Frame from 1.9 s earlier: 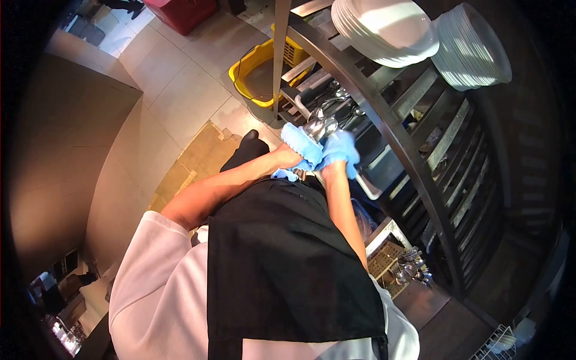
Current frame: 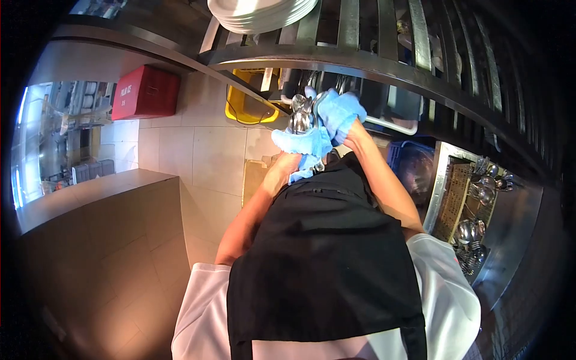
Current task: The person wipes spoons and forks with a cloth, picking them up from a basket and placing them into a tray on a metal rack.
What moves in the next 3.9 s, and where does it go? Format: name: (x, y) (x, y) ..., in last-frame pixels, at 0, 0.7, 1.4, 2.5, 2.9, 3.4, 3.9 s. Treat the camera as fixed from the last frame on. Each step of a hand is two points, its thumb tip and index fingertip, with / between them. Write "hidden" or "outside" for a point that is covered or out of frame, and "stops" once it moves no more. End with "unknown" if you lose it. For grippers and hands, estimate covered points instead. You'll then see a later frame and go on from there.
right hand: (317, 106)/(321, 107) (321, 106)/(326, 103) (332, 108)/(327, 111) (330, 101)/(324, 107) (333, 103)/(328, 107) (320, 95)/(313, 100) (323, 99)/(318, 104)

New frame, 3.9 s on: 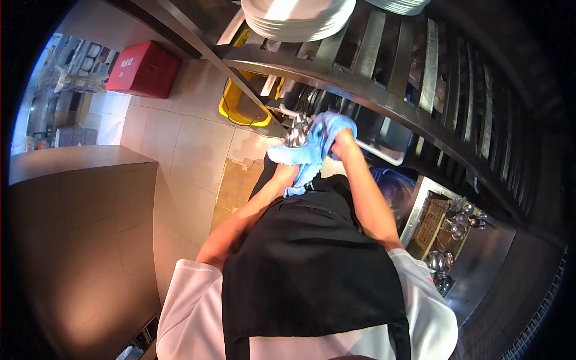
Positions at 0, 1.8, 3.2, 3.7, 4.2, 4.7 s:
bunch of metal spoons: (297, 134) (305, 131) (308, 124) (299, 125) (298, 128) (292, 134)
left hand: (304, 151)/(307, 149) (309, 150)/(309, 145) (313, 145)/(313, 138) (301, 141)/(303, 139) (299, 143)/(302, 138) (298, 145)/(301, 145)
right hand: (323, 117)/(317, 121) (328, 125)/(329, 123) (326, 118)/(322, 119) (323, 119)/(322, 123) (318, 120)/(319, 123) (318, 121)/(315, 127)

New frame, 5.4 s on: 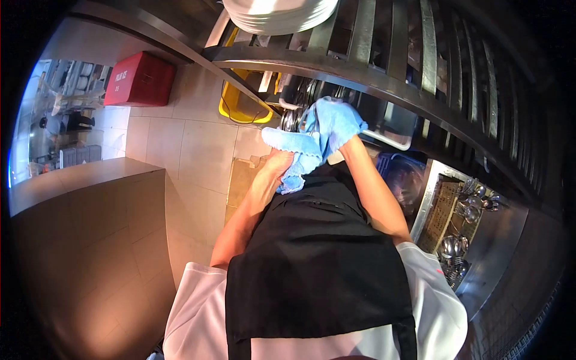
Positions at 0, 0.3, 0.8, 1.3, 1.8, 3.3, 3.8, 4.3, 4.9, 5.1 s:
blue cloth: (315, 139) (314, 151) (315, 147) (320, 146) (317, 145) (320, 143) (316, 146) (319, 140) (315, 144) (316, 144)
bunch of metal spoons: (292, 122) (295, 129) (301, 125) (307, 128) (300, 127) (297, 117) (298, 124) (301, 126) (301, 124) (298, 127)
left hand: (301, 136)/(307, 136) (303, 145)/(308, 144) (304, 138)/(314, 140) (316, 148)/(317, 147) (307, 140)/(314, 141) (309, 139)/(315, 138) (306, 143)/(309, 141) (310, 138)/(317, 139) (311, 140)/(316, 142) (309, 145)/(314, 144)
right hand: (318, 108)/(319, 115) (321, 125)/(318, 127) (319, 117)/(323, 115) (333, 110)/(343, 112) (325, 112)/(319, 113) (330, 105)/(329, 106) (322, 119)/(322, 117) (320, 111)/(318, 111) (321, 108)/(322, 109) (321, 113)/(321, 114)

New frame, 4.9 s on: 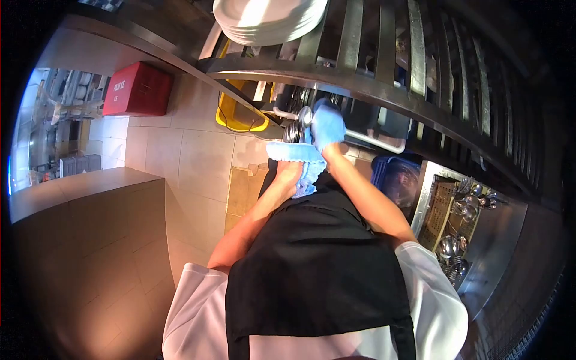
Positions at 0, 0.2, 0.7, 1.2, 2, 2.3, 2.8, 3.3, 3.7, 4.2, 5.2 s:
blue cloth: (309, 150) (310, 151) (314, 152) (320, 156) (321, 156) (321, 161) (301, 158) (309, 155) (308, 144) (302, 158) (310, 150)
bunch of metal spoons: (295, 131) (292, 134) (288, 134) (271, 137) (258, 138) (275, 137) (292, 138) (289, 133) (293, 123) (296, 131) (302, 131)
left hand: (305, 147)/(310, 148) (303, 152)/(308, 151) (296, 144)/(303, 145) (270, 155)/(279, 156) (256, 154)/(276, 152) (274, 155)/(286, 152) (301, 155)/(300, 147) (293, 149)/(303, 150) (301, 136)/(307, 137) (305, 151)/(309, 148) (312, 148)/(319, 149)
right hand: (314, 115)/(315, 115) (313, 120)/(314, 121) (329, 117)/(319, 121) (374, 124)/(357, 117) (395, 143)/(386, 136) (360, 130)/(352, 125) (309, 128)/(304, 125) (318, 122)/(313, 123) (321, 122)/(315, 118) (314, 139)/(304, 134) (317, 123)/(314, 117)

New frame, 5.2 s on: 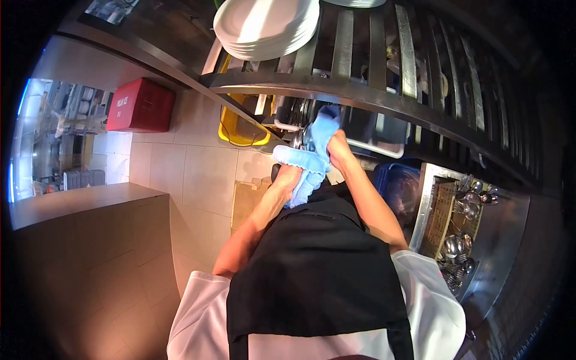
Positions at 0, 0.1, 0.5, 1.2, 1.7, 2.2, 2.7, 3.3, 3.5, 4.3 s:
left hand: (312, 156)/(319, 157) (311, 155)/(316, 155) (305, 154)/(317, 162) (313, 151)/(320, 154) (306, 161)/(308, 157) (309, 153)/(319, 158) (306, 158)/(305, 152) (303, 163)/(305, 156) (301, 160)/(306, 156) (308, 161)/(313, 157)
right hand: (316, 133)/(313, 127) (315, 136)/(310, 132) (315, 123)/(310, 128) (323, 133)/(318, 130) (316, 145)/(309, 143) (320, 133)/(313, 132) (329, 135)/(325, 133) (316, 134)/(310, 131) (315, 140)/(309, 140) (318, 129)/(308, 128)

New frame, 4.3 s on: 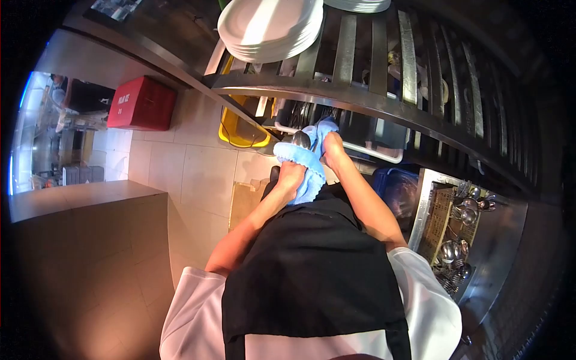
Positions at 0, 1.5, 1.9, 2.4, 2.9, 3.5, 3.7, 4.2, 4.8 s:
left hand: (307, 164)/(313, 160) (301, 170)/(308, 163) (308, 163)/(318, 164) (304, 173)/(306, 164) (305, 157)/(315, 163) (304, 163)/(311, 158) (297, 159)/(309, 161) (309, 156)/(321, 163) (302, 158)/(293, 148)
right hand: (318, 132)/(309, 131) (311, 153)/(306, 150) (316, 147)/(312, 139) (325, 141)/(320, 136) (318, 149)/(312, 147) (313, 144)/(305, 147) (319, 126)/(310, 129) (312, 150)/(308, 145) (312, 143)/(306, 140)

